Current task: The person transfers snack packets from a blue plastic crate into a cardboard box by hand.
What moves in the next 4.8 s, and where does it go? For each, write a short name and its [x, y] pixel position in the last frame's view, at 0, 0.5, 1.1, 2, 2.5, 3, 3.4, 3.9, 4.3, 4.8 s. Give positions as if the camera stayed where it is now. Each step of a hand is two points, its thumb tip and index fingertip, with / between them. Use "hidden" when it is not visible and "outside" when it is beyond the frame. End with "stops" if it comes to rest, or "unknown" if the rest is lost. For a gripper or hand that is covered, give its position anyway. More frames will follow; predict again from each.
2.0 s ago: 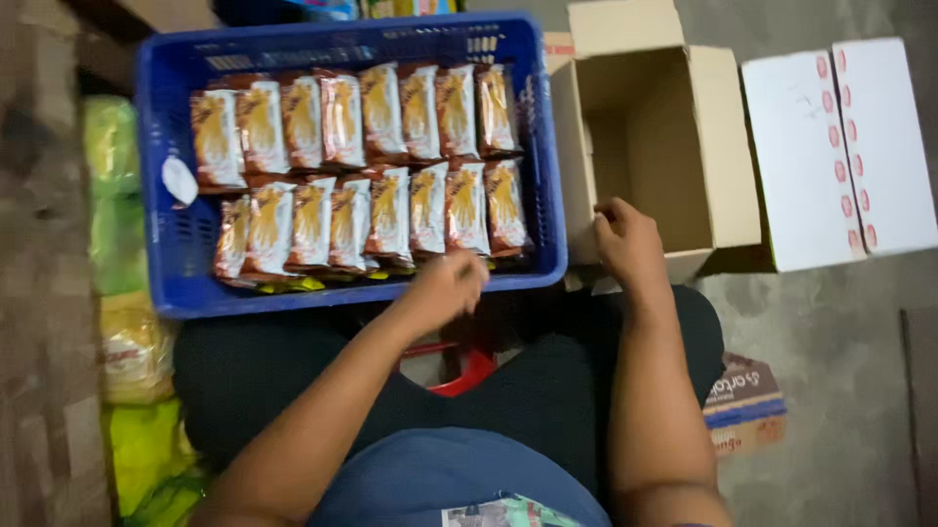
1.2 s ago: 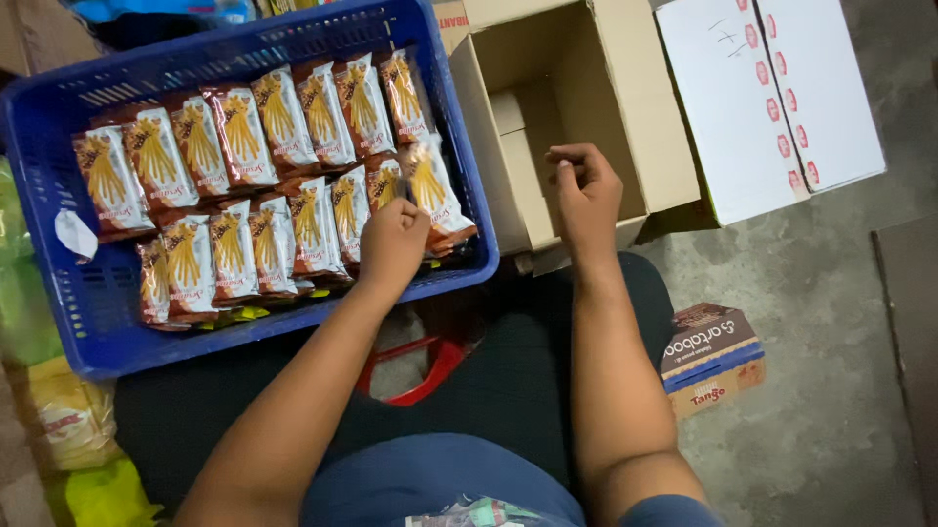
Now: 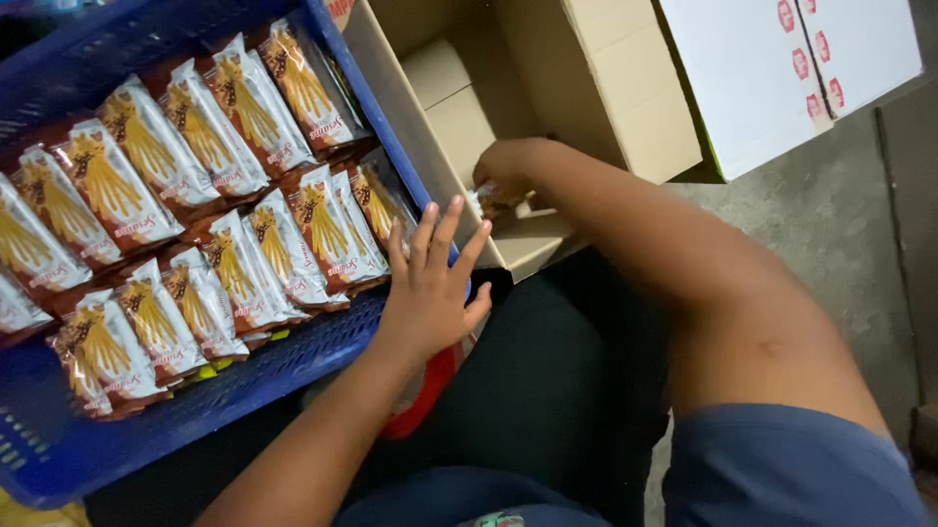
brown and white snack packet: [495, 201] [496, 208] [499, 205] [519, 209] stops
brown and white snack packet: [325, 227] [325, 227] [325, 227] [325, 227] [325, 227] [325, 227] [337, 226] [304, 267] [393, 333] [597, 174]
left hand: [484, 282]/[490, 222] [482, 282]/[489, 223] [481, 279]/[491, 221] [486, 279]/[484, 230] [493, 284]/[487, 232] [351, 251]/[346, 249] [363, 242]/[325, 236] [299, 291]/[301, 288] [389, 373]/[349, 334] [488, 302]/[473, 232]
right hand: [496, 198]/[480, 193] [532, 226]/[499, 206] [539, 227]/[499, 220] [598, 154]/[597, 96] [559, 241]/[549, 233] [592, 211]/[577, 201] [591, 221]/[576, 213] [584, 227]/[568, 240] [415, 353]/[426, 283] [619, 202]/[635, 145]

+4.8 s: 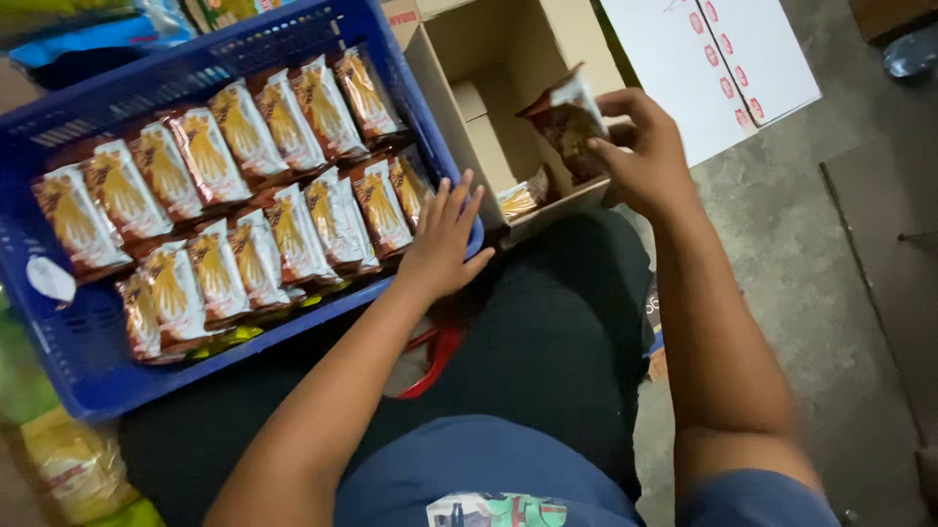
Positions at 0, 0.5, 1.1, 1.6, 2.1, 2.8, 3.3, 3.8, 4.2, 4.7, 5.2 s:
blue plastic crate: [227, 198] [227, 198] [227, 198] [227, 198] [247, 168] [205, 194] [211, 179] [223, 169] [212, 179] [207, 194] [211, 220]
brown and white snack packet: [569, 124] [497, 169] [483, 182] [476, 190] [502, 173] [508, 154] [508, 154] hidden hidden hidden hidden
left hand: [491, 250]/[481, 189] [491, 263]/[495, 201] [487, 259]/[496, 200] [483, 259]/[494, 201] [476, 266]/[478, 241] [401, 272]/[406, 264] [353, 290]/[349, 266] [178, 351]/[162, 325] [135, 350]/[161, 342] [126, 368]/[136, 357] [149, 406]/[154, 384]
right hand: [586, 147]/[593, 103] [502, 163]/[491, 149] [490, 181]/[471, 161] [490, 201]/[469, 171] [509, 187]/[523, 176] [502, 144]/[507, 135] [423, 291]/[403, 257] [410, 267]/[392, 251] [401, 280]/[383, 250] [407, 273]/[389, 247] [402, 291]/[384, 283]

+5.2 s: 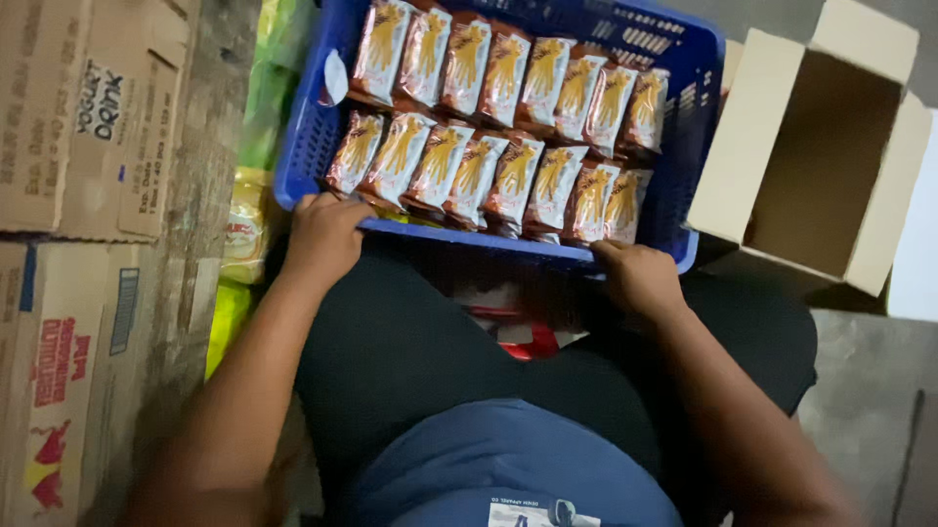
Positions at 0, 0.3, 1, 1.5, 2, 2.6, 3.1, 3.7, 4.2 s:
blue plastic crate: [498, 117] [503, 117] [504, 114] [504, 114] [504, 114] [504, 114] [514, 107] [516, 99] [517, 109]
open brown cardboard box: [821, 164] [821, 164] [832, 165] [847, 175] [852, 154] [872, 152] [877, 137] stops
left hand: [357, 233]/[373, 217] [343, 177]/[339, 178] [336, 181]/[327, 152] [335, 179]/[327, 153] [334, 183]/[328, 158] [335, 181]/[330, 156] [328, 143]/[289, 129] [315, 115]/[299, 123] [320, 113]/[301, 118]
right hand: [608, 270]/[595, 254] [592, 271]/[595, 257] [753, 207]/[777, 204] [731, 195]/[784, 194] [741, 225]/[768, 217] [756, 211]/[812, 178] [683, 170]/[698, 162] [706, 154]/[714, 152] [707, 162]/[718, 161]

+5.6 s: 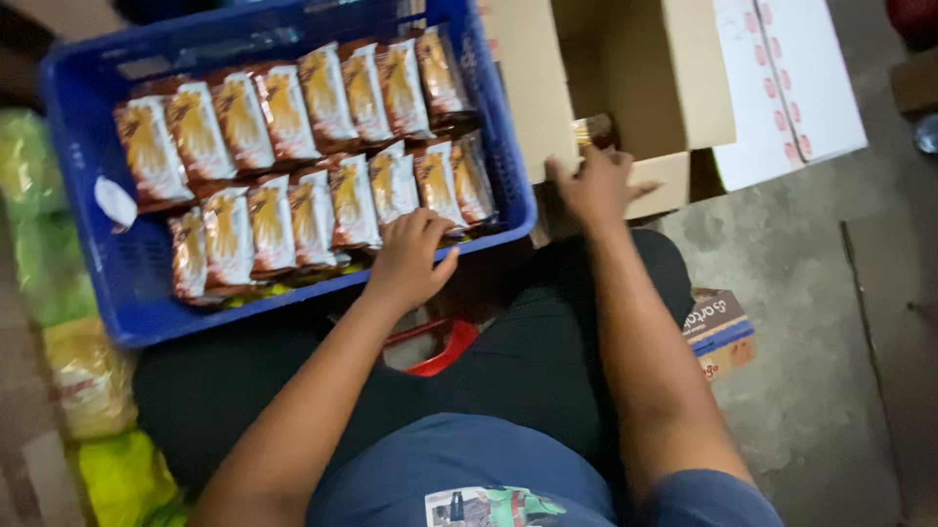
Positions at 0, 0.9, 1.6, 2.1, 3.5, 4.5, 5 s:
open brown cardboard box: [616, 88] [578, 123] [579, 105] stops
brown and white snack packet: [393, 183] [393, 183] [393, 183] [393, 183] [468, 235] [576, 240] [572, 133]
left hand: [455, 254]/[451, 229] [459, 264]/[454, 249] [458, 271]/[454, 252] [457, 265]/[453, 250] [431, 281]/[437, 226] [569, 187]/[565, 180] [523, 257]/[518, 209]
right hand: [547, 163]/[572, 157] [547, 209]/[551, 210] [556, 219]/[551, 216] [552, 201]/[555, 192] [530, 192]/[501, 148] [622, 250]/[648, 184] [592, 154]/[610, 119]

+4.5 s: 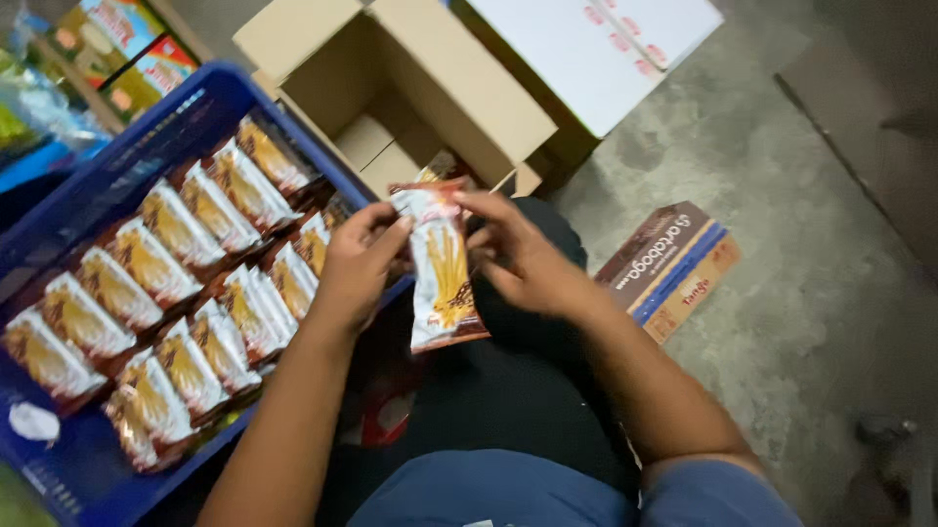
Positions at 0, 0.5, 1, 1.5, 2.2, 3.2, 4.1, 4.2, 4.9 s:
brown and white snack packet: [441, 266] [395, 156] [388, 180] [393, 184] [392, 179] [386, 164] stops
left hand: [407, 220]/[406, 211] [408, 300]/[389, 251] [408, 314]/[399, 273] [412, 313]/[405, 274] [410, 310]/[404, 274] [386, 308]/[386, 289] [228, 350]/[240, 347] [239, 343]/[239, 347] [214, 367]/[214, 357]
right hand: [478, 263]/[457, 196] [427, 169]/[420, 131] [411, 173]/[387, 161] [404, 173]/[396, 171] [418, 170]/[392, 171] [418, 186]/[415, 175] [339, 299]/[335, 292] [338, 301]/[333, 295] [319, 298]/[313, 291]

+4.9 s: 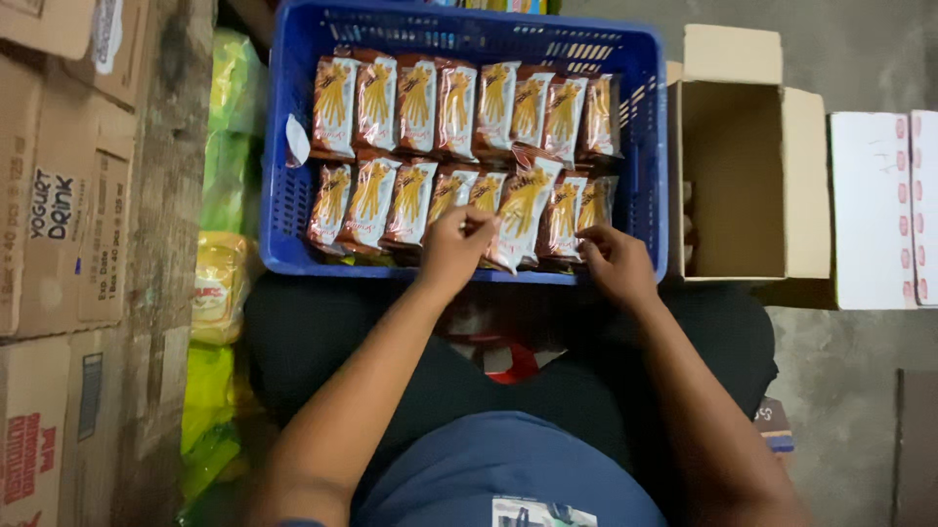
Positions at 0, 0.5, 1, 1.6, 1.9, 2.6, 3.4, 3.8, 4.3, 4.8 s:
brown and white snack packet: [523, 209] [610, 267] [690, 288] [790, 168] [688, 168] [643, 173] [675, 171] [688, 172] stops
left hand: [491, 227]/[490, 219] [582, 281]/[580, 269] [637, 291]/[643, 280] [582, 310]/[562, 284] [585, 310]/[572, 285] [584, 311]/[575, 281] [583, 310]/[572, 283] [590, 307]/[578, 282] [588, 300]/[571, 276] [585, 280]/[572, 275]
right hand: [585, 245]/[580, 235] [649, 229]/[646, 225] [696, 279]/[700, 263] [794, 186]/[808, 171] [704, 176]/[696, 161] [655, 178]/[644, 162] [636, 230]/[629, 174] [650, 211]/[635, 182] [666, 285]/[663, 280] [671, 282]/[674, 280]

